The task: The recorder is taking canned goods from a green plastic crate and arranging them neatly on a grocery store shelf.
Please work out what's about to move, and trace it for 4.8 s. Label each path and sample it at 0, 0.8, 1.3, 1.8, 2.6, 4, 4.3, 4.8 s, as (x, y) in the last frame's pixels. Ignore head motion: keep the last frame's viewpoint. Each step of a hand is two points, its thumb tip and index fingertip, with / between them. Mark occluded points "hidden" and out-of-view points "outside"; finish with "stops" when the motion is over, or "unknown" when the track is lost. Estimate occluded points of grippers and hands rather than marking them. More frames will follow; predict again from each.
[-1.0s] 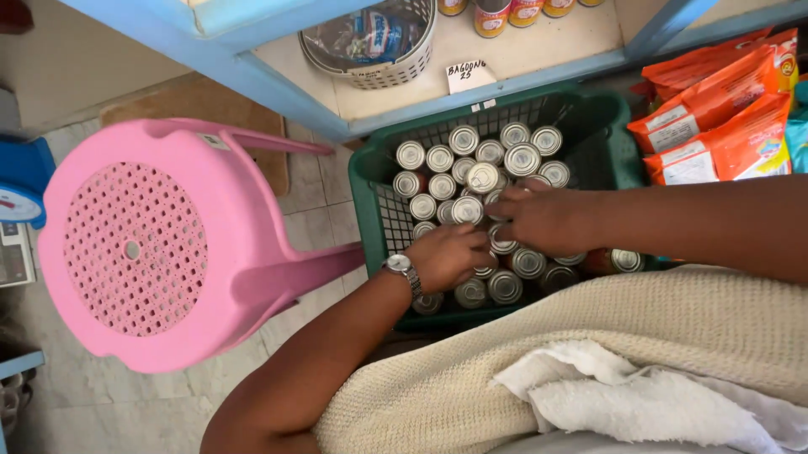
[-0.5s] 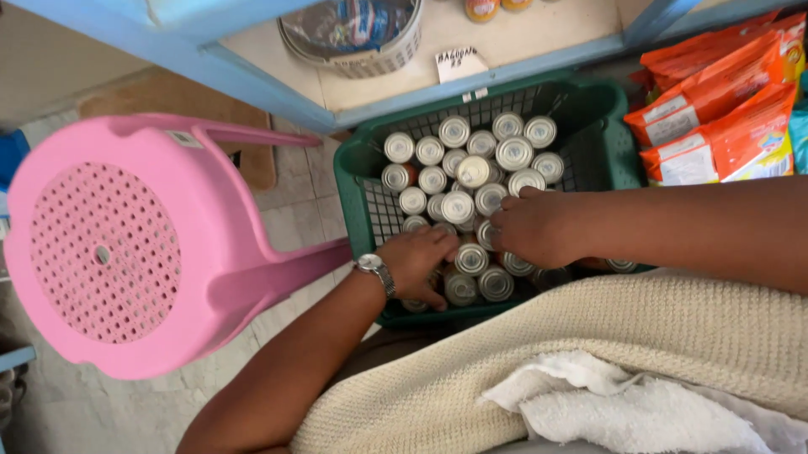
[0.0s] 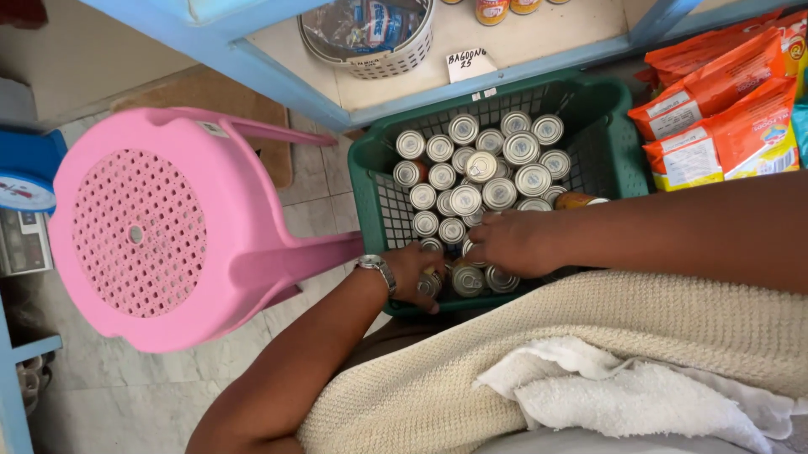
yellow Argentina can: (431, 280) (430, 210) (431, 165) (364, 108) outside outside outside outside
left hand: (432, 315)/(439, 272) (420, 203)/(435, 191) (427, 170)/(397, 130) (369, 140)/(324, 94) outside outside outside outside
right hand: (503, 272)/(465, 263) (481, 212)/(458, 189) (473, 163)/(459, 155) (430, 146)/(407, 98) (268, 24)/outside (281, 43)/outside (318, 54)/outside (332, 49)/outside

